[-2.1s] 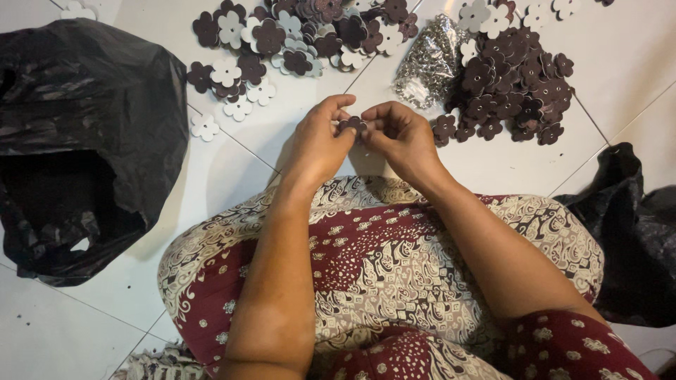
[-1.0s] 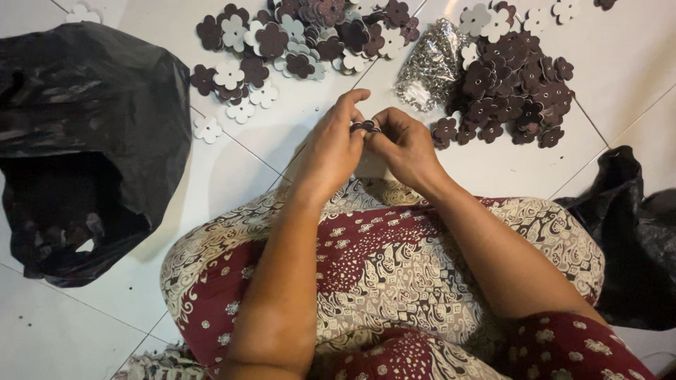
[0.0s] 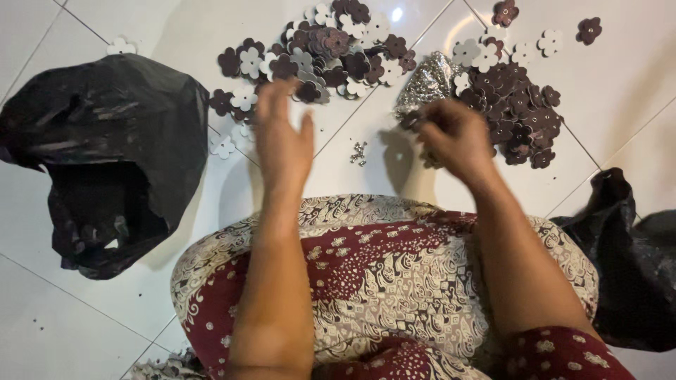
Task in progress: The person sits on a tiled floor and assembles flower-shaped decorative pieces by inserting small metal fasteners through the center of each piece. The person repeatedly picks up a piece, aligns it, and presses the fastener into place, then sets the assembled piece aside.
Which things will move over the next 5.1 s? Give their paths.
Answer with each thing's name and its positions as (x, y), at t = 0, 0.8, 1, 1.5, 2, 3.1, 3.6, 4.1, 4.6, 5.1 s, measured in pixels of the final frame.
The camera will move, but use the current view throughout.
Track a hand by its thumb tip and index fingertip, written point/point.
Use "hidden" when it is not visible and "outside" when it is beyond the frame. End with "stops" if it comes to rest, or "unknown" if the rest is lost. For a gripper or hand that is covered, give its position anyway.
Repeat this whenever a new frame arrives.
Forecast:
pile of brown and white flower cutouts: (315, 61) (327, 62) (321, 70) (303, 96) stops
brown flower cutout: hidden hidden hidden hidden hidden (348, 144) (352, 139) (362, 144) stops
left hand: (316, 109)/(301, 76) (383, 71)/outside (370, 62)/outside (343, 117)/(298, 69) (315, 104)/(293, 76) (352, 138)/(355, 122) (351, 137)/(355, 122) (358, 144)/(365, 133) (363, 147)/(371, 141) (355, 148)/(357, 133)
right hand: (420, 123)/(416, 112) (428, 110)/(431, 93) (380, 136)/(379, 123) (356, 160)/(358, 150) (360, 161)/(360, 150) (389, 163)/(383, 154) (367, 150)/(366, 143) (366, 154)/(365, 145) (363, 147)/(369, 135) (365, 150)/(365, 135)

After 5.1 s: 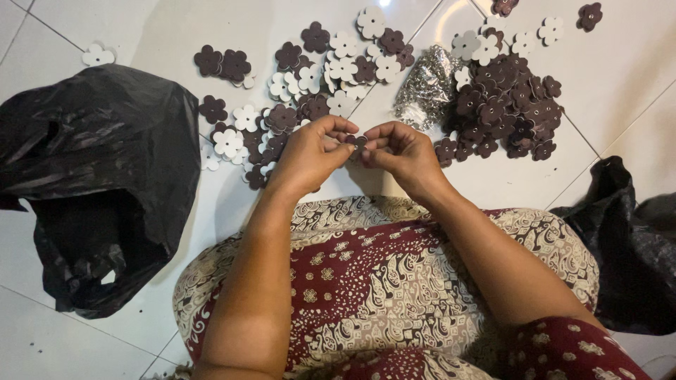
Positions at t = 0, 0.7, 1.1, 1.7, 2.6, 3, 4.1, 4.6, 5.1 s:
brown flower cutout: (357, 144) (361, 154) (360, 160) (496, 103) hidden hidden hidden hidden hidden
brown flower cutout: hidden hidden hidden (321, 164) (334, 137) (351, 142) (359, 147) (355, 147) (375, 134)
left hand: (352, 147)/(354, 131) (359, 162)/(363, 124) (359, 165)/(364, 128) (326, 173)/(322, 148) (330, 139)/(335, 122) (346, 149)/(351, 132) (352, 155)/(359, 144) (351, 150)/(356, 133) (338, 129)/(338, 100)
right hand: (363, 149)/(362, 134) (357, 156)/(357, 136) (357, 161)/(358, 136) (479, 98)/(486, 84) (359, 169)/(357, 163) (360, 154)/(361, 147) (359, 149)/(365, 137) (363, 148)/(362, 132) (388, 134)/(390, 117)

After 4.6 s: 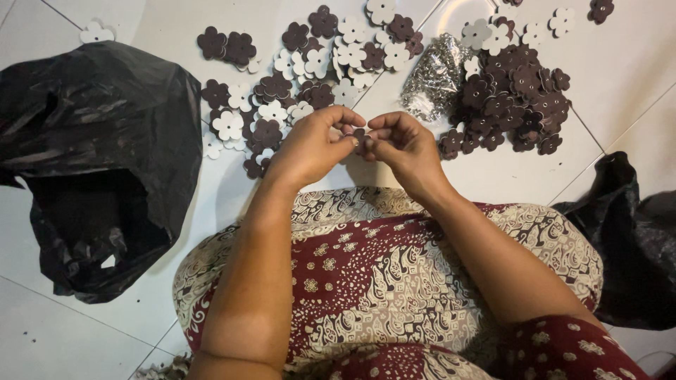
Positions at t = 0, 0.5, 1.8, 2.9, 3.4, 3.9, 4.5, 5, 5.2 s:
brown flower cutout: (359, 137) (379, 125) hidden hidden hidden hidden hidden hidden hidden
brown flower cutout: hidden hidden (332, 131) (358, 138) (357, 137) (359, 138) (362, 138) (357, 137) (364, 139)
left hand: (355, 141)/(360, 123) (342, 119)/(343, 89) (332, 123)/(328, 111) (350, 142)/(358, 122) (350, 142)/(359, 123) (350, 143)/(360, 123) (359, 147)/(369, 131) (358, 141)/(358, 112) (354, 139)/(357, 108)
right hand: (367, 138)/(366, 123) (392, 125)/(395, 108) (373, 141)/(375, 133) (360, 144)/(364, 139) (360, 141)/(365, 132) (359, 145)/(361, 139) (362, 142)/(365, 132) (361, 135)/(358, 133) (373, 124)/(358, 127)

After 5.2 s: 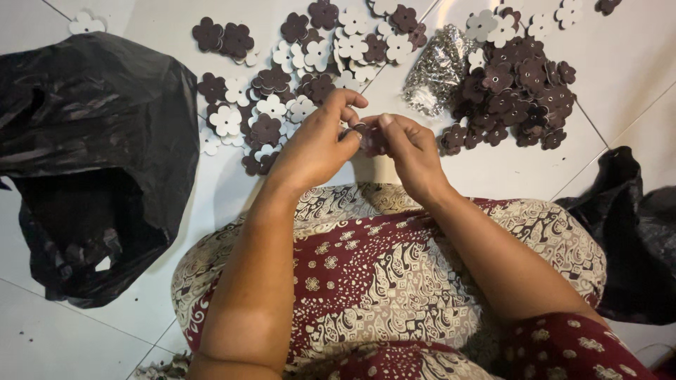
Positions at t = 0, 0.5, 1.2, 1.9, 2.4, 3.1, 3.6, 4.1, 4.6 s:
brown flower cutout: (365, 134) (363, 135) (530, 66) hidden hidden hidden hidden hidden hidden
brown flower cutout: hidden hidden hidden hidden (357, 120) (360, 126) (364, 127) (361, 132) (379, 134)
left hand: (355, 135)/(357, 102) (359, 137)/(362, 108) (313, 123)/(308, 104) (323, 132)/(320, 127) (354, 107)/(355, 105) (357, 117)/(357, 113) (365, 137)/(365, 128) (358, 132)/(358, 114) (369, 139)/(374, 114)
right hand: (374, 119)/(359, 122) (361, 135)/(363, 130) (523, 62)/(527, 46) (369, 130)/(373, 121) (372, 124)/(374, 119) (367, 135)/(367, 127) (365, 129)/(374, 119) (370, 130)/(370, 115) (370, 137)/(374, 113)

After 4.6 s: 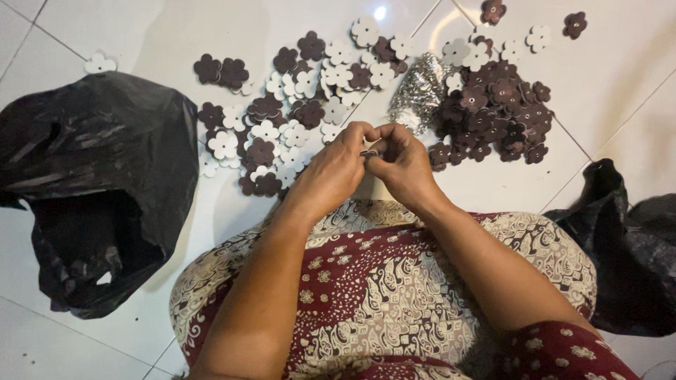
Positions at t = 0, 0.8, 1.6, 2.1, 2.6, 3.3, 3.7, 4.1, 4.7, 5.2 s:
brown flower cutout: (370, 153) (478, 87) hidden hidden hidden hidden hidden hidden hidden hidden
brown flower cutout: hidden hidden (391, 56) (400, 91) (395, 152) (381, 150) (379, 150) (499, 98) hidden hidden
left hand: (361, 158)/(364, 135) (344, 160)/(332, 134) (359, 139)/(357, 127) (376, 127)/(372, 106) (385, 161)/(383, 155) (375, 155)/(376, 145) (361, 147)/(358, 133) (304, 133)/(298, 127) (320, 132)/(316, 125) (324, 112)/(326, 109)
right hand: (362, 156)/(364, 134) (484, 92)/(484, 76) (382, 36)/(380, 30) (415, 89)/(405, 81) (403, 166)/(403, 158) (381, 158)/(385, 156) (389, 154)/(389, 150) (497, 104)/(512, 94) (358, 173)/(354, 162) (358, 167)/(352, 155)

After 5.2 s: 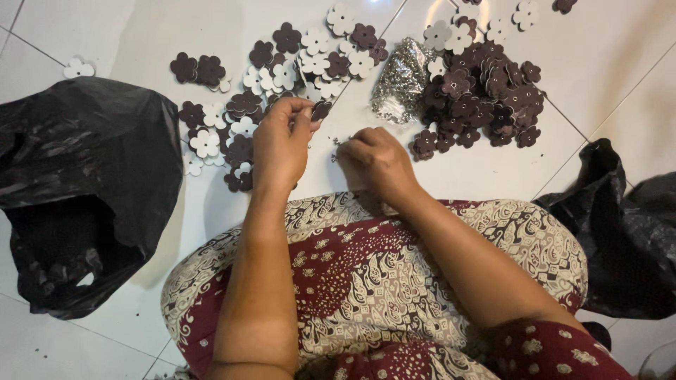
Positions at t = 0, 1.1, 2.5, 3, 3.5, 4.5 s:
brown flower cutout: (320, 110) (341, 141) (351, 123) (359, 129) (354, 132) (363, 146)
left hand: (308, 105)/(311, 102) (340, 140)/(347, 132) (348, 136)/(350, 117) (350, 137)/(358, 124) (348, 134)/(350, 116) (360, 152)/(357, 119)
right hand: (348, 159)/(340, 148) (346, 144)/(342, 135) (358, 133)/(356, 126) (359, 132)/(367, 117) (361, 133)/(361, 120) (364, 152)/(357, 125)

